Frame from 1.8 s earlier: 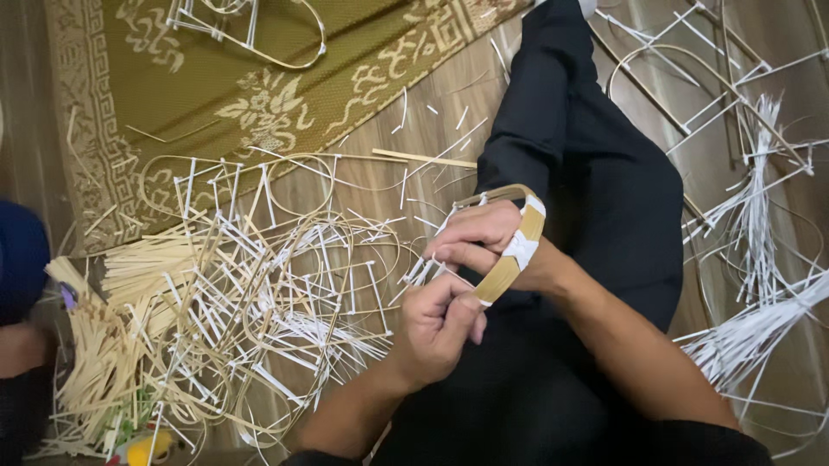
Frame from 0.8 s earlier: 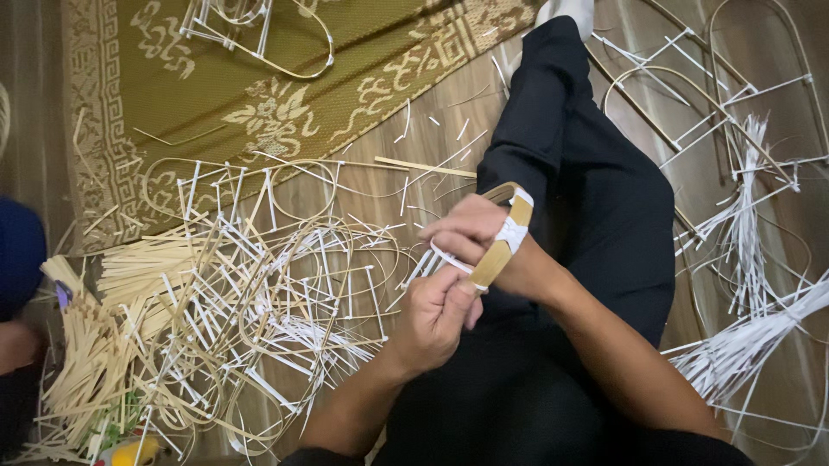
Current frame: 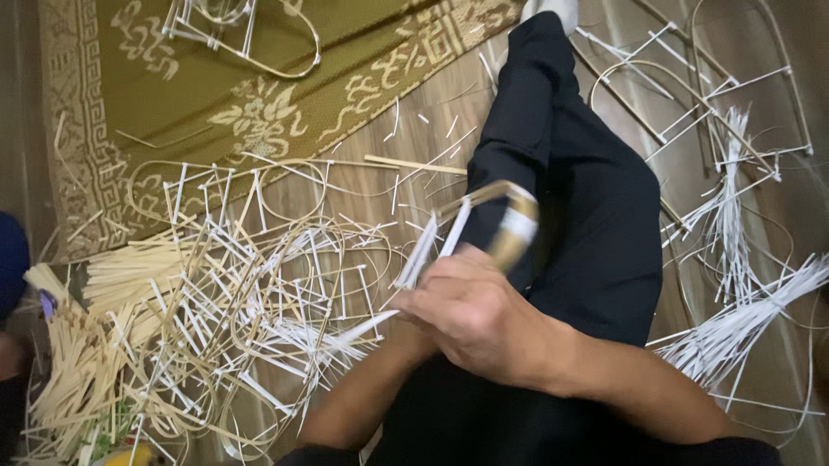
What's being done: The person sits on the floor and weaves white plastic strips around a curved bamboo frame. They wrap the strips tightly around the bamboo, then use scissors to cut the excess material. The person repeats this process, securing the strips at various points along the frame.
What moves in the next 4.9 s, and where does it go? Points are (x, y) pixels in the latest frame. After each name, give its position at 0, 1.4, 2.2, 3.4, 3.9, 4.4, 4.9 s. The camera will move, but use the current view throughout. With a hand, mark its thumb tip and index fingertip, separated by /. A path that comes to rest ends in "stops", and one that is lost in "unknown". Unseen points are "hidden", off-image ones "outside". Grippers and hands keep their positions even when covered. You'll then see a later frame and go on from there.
curved bamboo frame with white bindings: (513, 227) (472, 215) (456, 217) (487, 230) (492, 237) (491, 238) (483, 236)
white plastic strip: (367, 325) (580, 194) (529, 256) (483, 278) (484, 288) (477, 289) (471, 287)
left hand: (470, 269)/(473, 284) (484, 279)/(484, 264) (466, 275)/(462, 267) (463, 282)/(467, 285) (462, 284)/(464, 294) (460, 282)/(461, 297) (452, 283)/(464, 300)
right hand: (443, 314)/(417, 295) (550, 209)/(524, 194) (544, 250)/(559, 220) (495, 287)/(510, 303) (498, 293)/(508, 301) (492, 295)/(491, 291) (490, 292)/(487, 288)

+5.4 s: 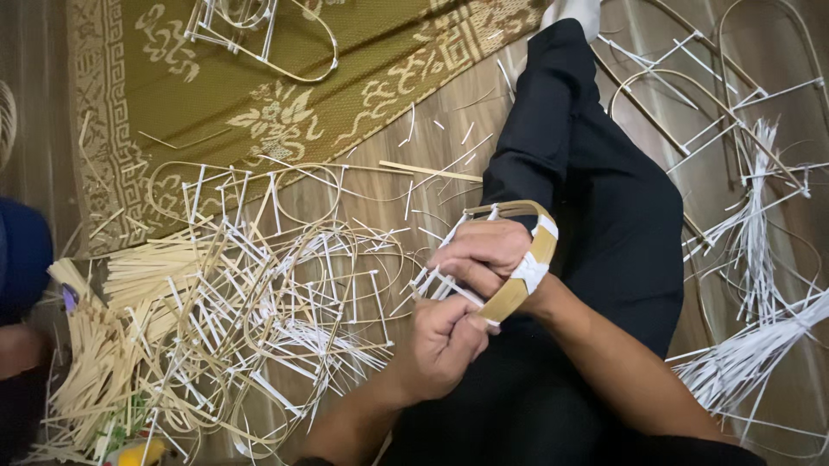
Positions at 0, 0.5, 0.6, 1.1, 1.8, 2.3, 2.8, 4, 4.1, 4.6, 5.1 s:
curved bamboo frame with white bindings: (526, 268) (500, 242) (502, 237) (505, 231) (467, 225) (472, 234) (459, 224) (519, 262) (522, 262) (525, 219) (467, 234)
white plastic strip: (456, 287) (462, 265) (458, 267) (384, 349) (461, 288) (451, 301) (483, 291) (455, 290) (454, 286) (438, 238) (486, 298)
left hand: (480, 313)/(489, 332) (469, 288)/(480, 302) (471, 285)/(481, 298) (470, 276)/(475, 279) (433, 262)/(437, 281) (444, 272)/(446, 288) (429, 267)/(434, 287) (480, 312)/(484, 330) (482, 310)/(488, 322) (492, 297)/(492, 298) (453, 283)/(451, 289)
right hand: (441, 266)/(437, 262) (493, 283)/(487, 260) (505, 295)/(499, 267) (463, 324)/(447, 308) (473, 306)/(468, 295) (474, 309)/(475, 299) (531, 321)/(529, 282) (444, 275)/(434, 275) (449, 278)/(443, 269) (484, 292)/(477, 269) (497, 306)/(487, 290)

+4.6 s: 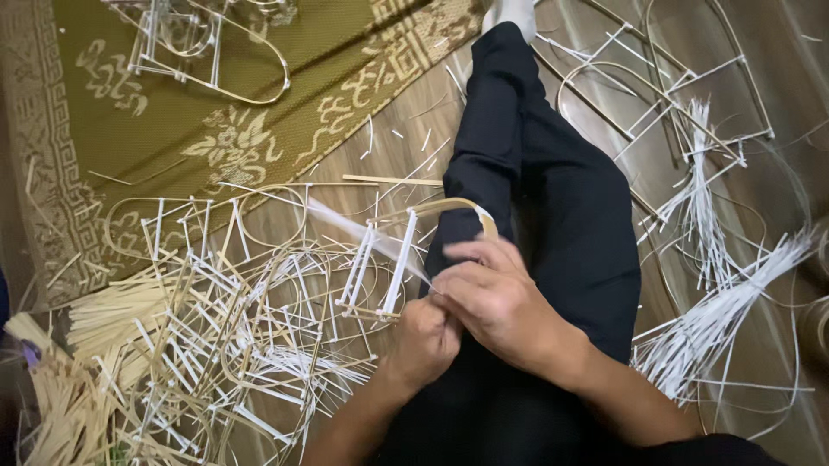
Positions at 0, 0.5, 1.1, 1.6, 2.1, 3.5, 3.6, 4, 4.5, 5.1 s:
curved bamboo frame with white bindings: (482, 223) (428, 243) (389, 230) (436, 248) (496, 281) (457, 244) (458, 245) (452, 242) (440, 245) (400, 244)
white plastic strip: (395, 252) (452, 305) (465, 276) (437, 304) (431, 306) (447, 296) (450, 296) (451, 297) (443, 306) (457, 327)
left hand: (459, 302)/(459, 304) (419, 293)/(419, 299) (382, 281)/(387, 292) (427, 298)/(422, 304) (457, 332)/(462, 345) (446, 299)/(443, 300) (446, 300)/(442, 302) (447, 298)/(439, 301) (433, 310)/(431, 314) (381, 292)/(387, 313)
right hand: (446, 300)/(436, 279) (463, 311)/(452, 297) (518, 272)/(510, 247) (449, 310)/(446, 309) (414, 284)/(407, 282) (460, 311)/(448, 304) (463, 312)/(452, 305) (471, 314)/(458, 308) (462, 320)/(453, 311) (496, 289)/(478, 272)

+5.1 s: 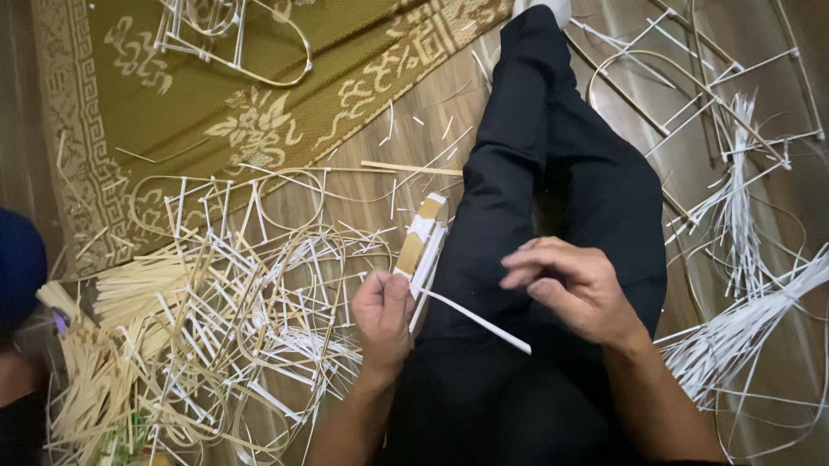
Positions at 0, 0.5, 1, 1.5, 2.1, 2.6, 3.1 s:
curved bamboo frame with white bindings: (421, 230) (440, 237) (503, 273) (462, 238) (465, 234) (452, 232) (441, 230)
white plastic strip: (474, 318) (442, 299) (442, 310) (388, 280) (453, 292) (454, 293) (466, 309)
left hand: (399, 278)/(403, 299) (427, 291)/(418, 307) (460, 328)/(468, 342) (440, 295)/(449, 303) (450, 291)/(448, 288) (445, 295)/(441, 298) (414, 278)/(417, 296)
right hand: (519, 284)/(501, 265) (457, 305)/(453, 310) (412, 290)/(410, 287) (469, 301)/(465, 282) (464, 300)/(456, 300) (475, 296)/(469, 299) (481, 292)/(471, 282)

